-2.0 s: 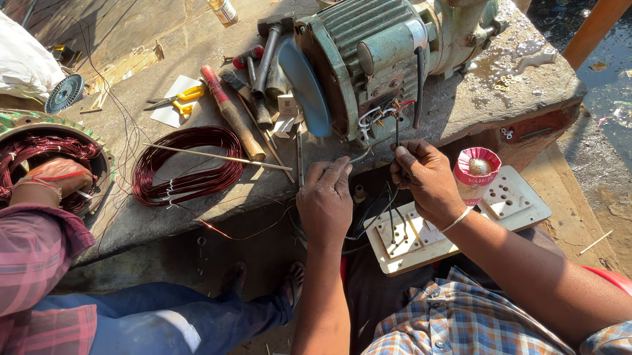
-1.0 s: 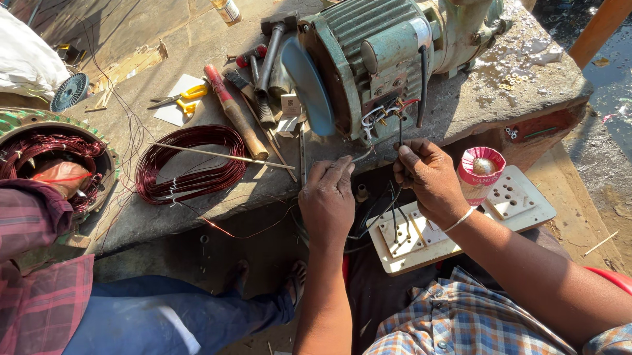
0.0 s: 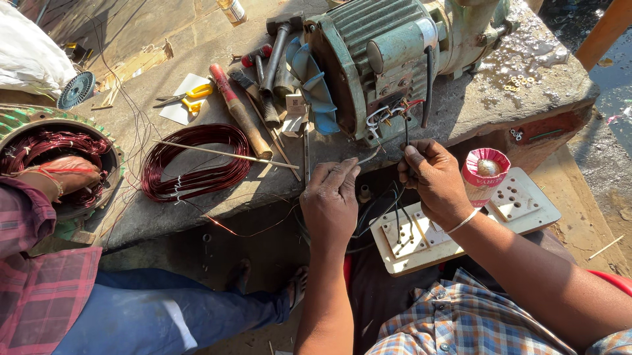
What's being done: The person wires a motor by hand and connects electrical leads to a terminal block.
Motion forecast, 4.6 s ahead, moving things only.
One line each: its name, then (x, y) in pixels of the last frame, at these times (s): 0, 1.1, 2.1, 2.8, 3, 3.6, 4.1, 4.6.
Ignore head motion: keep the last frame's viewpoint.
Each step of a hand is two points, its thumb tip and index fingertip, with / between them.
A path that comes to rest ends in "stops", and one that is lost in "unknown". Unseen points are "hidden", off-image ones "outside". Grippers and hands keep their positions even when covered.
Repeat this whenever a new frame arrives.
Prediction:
black wire lead: (407, 138) (407, 138) (413, 147) (426, 186) (426, 180) (427, 185) (430, 183) (415, 184)
grey wire lead: (367, 159) (369, 157) (355, 157) (436, 172) (441, 172) (438, 176) (441, 174) (426, 174)
left hand: (357, 168)/(354, 160) (359, 165)/(357, 158) (349, 173)/(348, 165) (414, 193)/(405, 185) (416, 205)/(403, 182) (290, 24)/(308, 50) (347, 130)/(350, 119) (412, 227)/(394, 203)
right hand: (409, 150)/(405, 150) (409, 149)/(404, 150) (416, 158)/(412, 161) (435, 198)/(420, 188) (434, 195)/(421, 187) (435, 200)/(426, 193) (439, 199)/(426, 194) (424, 199)/(411, 192)

